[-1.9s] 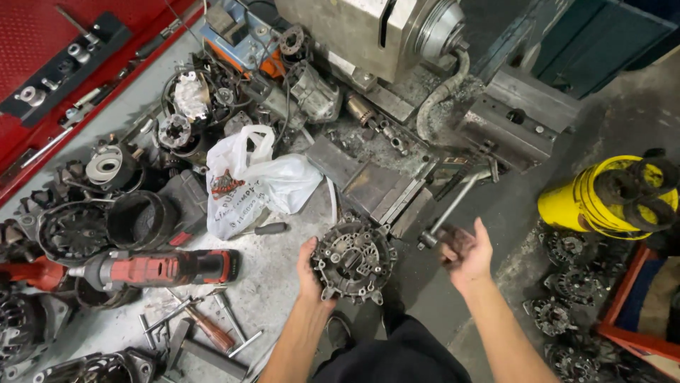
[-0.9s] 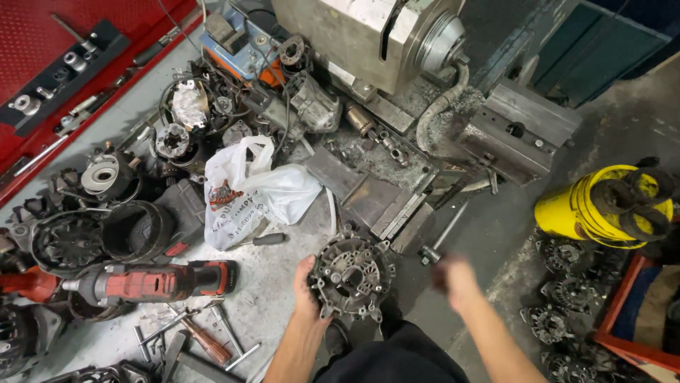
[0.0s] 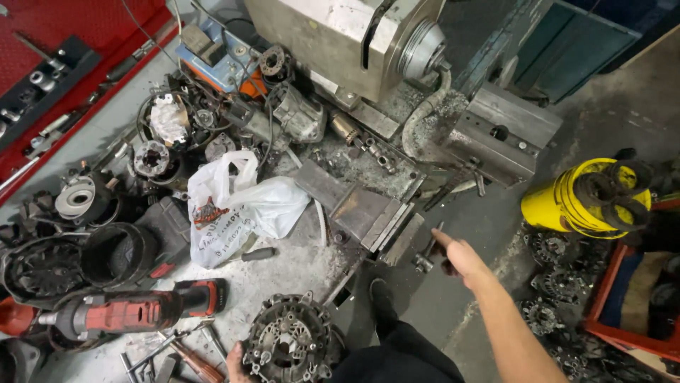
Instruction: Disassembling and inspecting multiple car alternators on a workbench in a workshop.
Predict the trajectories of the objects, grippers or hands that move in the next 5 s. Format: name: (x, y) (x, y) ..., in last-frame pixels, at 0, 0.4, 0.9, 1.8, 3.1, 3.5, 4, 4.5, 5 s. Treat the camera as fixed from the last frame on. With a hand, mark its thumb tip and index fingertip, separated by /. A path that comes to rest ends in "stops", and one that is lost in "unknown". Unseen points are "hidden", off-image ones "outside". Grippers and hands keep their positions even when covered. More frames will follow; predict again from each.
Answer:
round alternator end housing: (293, 343) (281, 327) (276, 318) stops
steel vise handle: (430, 247) (422, 268) (422, 268) (422, 268) (422, 268) (422, 268) (449, 253) (449, 239) (445, 243)
flat steel vise jaw plate: (395, 232) (395, 232) (395, 239) (400, 242) stops
left hand: (236, 344)/(250, 339) (239, 329)/(258, 318) (235, 321)/(255, 306) (323, 298)/(309, 291) (383, 257)/(381, 263) (389, 260)/(386, 266) (388, 256)/(386, 265) (391, 260)/(381, 266) (393, 261)/(381, 265)
right hand: (438, 231)/(432, 253) (415, 210)/(411, 207) (415, 220)/(413, 216) (422, 223)/(418, 214) (414, 232)/(413, 215) (450, 241)/(443, 255) (474, 253)/(441, 253) (456, 275)/(454, 254) (450, 258)/(452, 248)

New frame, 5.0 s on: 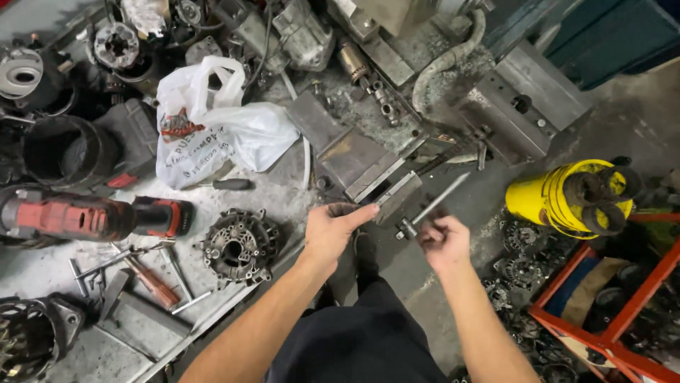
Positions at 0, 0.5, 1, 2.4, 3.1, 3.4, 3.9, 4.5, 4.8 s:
steel vise handle: (436, 203) (443, 205) (427, 216) (417, 240) (457, 200) (414, 240) stops
flat steel vise jaw plate: (391, 193) (390, 198) (390, 201) (261, 259) (271, 308) (269, 313) (252, 319) (242, 329) (264, 315)
left hand: (376, 214)/(362, 217) (377, 217)/(363, 218) (368, 218)/(368, 222) (249, 293)/(239, 289) (263, 337)/(258, 330) (258, 342)/(250, 336) (242, 352)/(236, 343) (237, 360)/(226, 355) (251, 347)/(245, 333)
right hand: (433, 222)/(438, 212) (446, 229)/(454, 217) (432, 233)/(427, 220) (444, 242)/(443, 239) (494, 203)/(493, 208) (409, 295)/(401, 288) (315, 244)/(320, 221) (325, 227)/(330, 219) (333, 275)/(331, 270)

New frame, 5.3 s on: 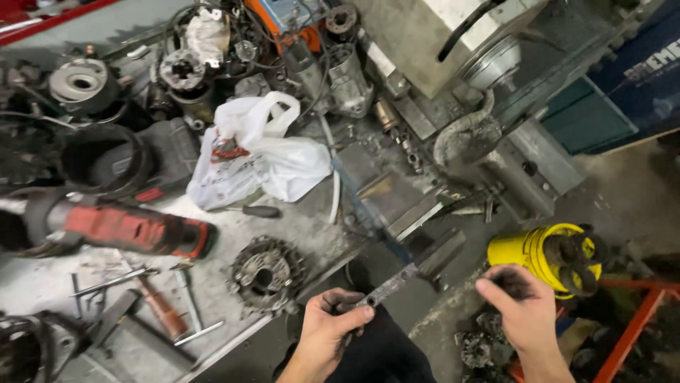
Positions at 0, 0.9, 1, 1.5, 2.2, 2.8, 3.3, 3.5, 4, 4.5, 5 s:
steel vise handle: (438, 283) (438, 283) (438, 283) (438, 283) (430, 292) (417, 298) (448, 267) (454, 282) (451, 293) (460, 290) (463, 297)
flat steel vise jaw plate: (389, 287) (437, 239) (437, 233) (437, 231) (437, 237) (447, 243) (438, 247) (437, 244) (442, 244) (444, 250) (447, 247)
left hand: (366, 313)/(358, 303) (425, 262)/(418, 260) (425, 256)/(418, 255) (429, 247)/(421, 236) (427, 252)/(416, 250) (432, 261)/(424, 260) (425, 261)/(420, 262) (423, 261)/(419, 263) (430, 262)/(423, 261) (432, 264)/(422, 266) (436, 264)/(427, 263)
right hand: (482, 286)/(486, 276) (463, 224)/(460, 206) (461, 223)/(458, 206) (458, 224)/(452, 211) (430, 304)/(429, 306) (425, 321)/(413, 291) (448, 291)/(443, 284) (461, 313)/(445, 282) (457, 326)/(442, 289) (477, 320)/(471, 283) (469, 333)/(457, 301)

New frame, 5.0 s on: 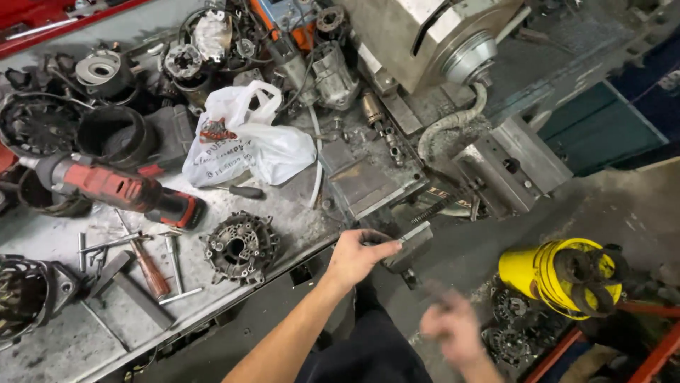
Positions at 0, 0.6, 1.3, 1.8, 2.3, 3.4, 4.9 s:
flat steel vise jaw plate: (408, 235) (405, 237) (410, 226) (411, 242) (413, 245) (414, 246) (429, 229)
left hand: (395, 249)/(390, 250) (397, 253)/(390, 240) (394, 240)/(393, 236) (395, 247)/(395, 242) (399, 257)/(398, 251) (410, 264)/(402, 259) (471, 258)/(430, 237)
right hand: (433, 326)/(424, 295) (500, 245)/(490, 238) (449, 226)/(442, 231) (427, 236)/(423, 234) (426, 236)/(425, 237) (417, 233)/(417, 224) (420, 221)/(410, 217)

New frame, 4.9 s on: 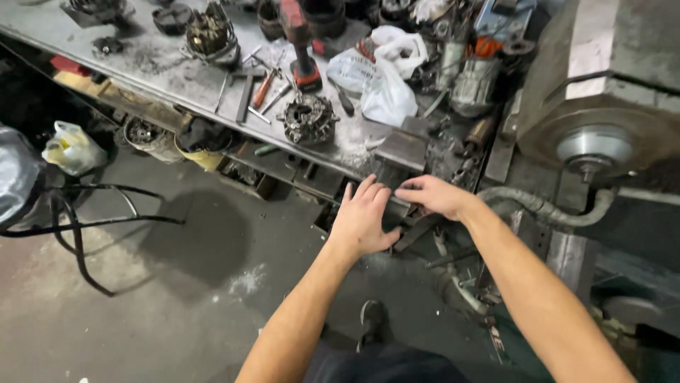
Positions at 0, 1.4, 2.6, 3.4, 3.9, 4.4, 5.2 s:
flat steel vise jaw plate: (397, 200) (397, 203) (412, 197) hidden hidden hidden (402, 195)
red-handled screwdriver: (263, 87) (263, 87) (263, 87) (263, 87) (263, 87) (322, 106) (456, 149)
left hand: (396, 236)/(388, 193) (406, 216)/(385, 201) (401, 225)/(390, 182) (400, 211)/(402, 188) unknown
right hand: (400, 196)/(400, 194) (405, 200)/(403, 199) (414, 186)/(410, 191) (393, 155)/(396, 148) (278, 98)/(267, 89) (253, 76)/(248, 67) (468, 133)/(481, 117)

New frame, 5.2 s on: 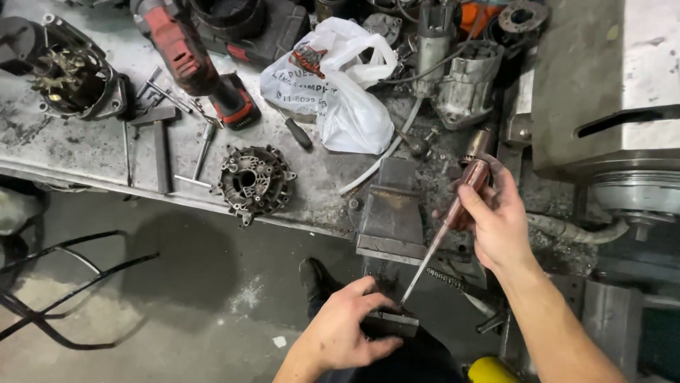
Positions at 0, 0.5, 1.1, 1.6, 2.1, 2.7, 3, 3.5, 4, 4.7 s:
red-handled screwdriver: (452, 218) (455, 219) (456, 218) (439, 224) (431, 217) (419, 223) (414, 236) (408, 237) (417, 240) (409, 244)
left hand: (391, 344)/(392, 311) (392, 335)/(396, 310) (390, 338)/(393, 311) (389, 342)/(393, 309) (407, 304)/(390, 304) (395, 318)/(381, 319) (400, 362)/(387, 317) (402, 310)/(390, 315) stops
right hand: (466, 191)/(480, 158) (470, 202)/(486, 163) (463, 206)/(482, 163) (453, 188)/(454, 160) (432, 175)/(451, 178) (415, 173)/(441, 174) (402, 198)/(425, 191) (401, 199)/(417, 188) (416, 200)/(425, 192) (404, 211)/(415, 197)

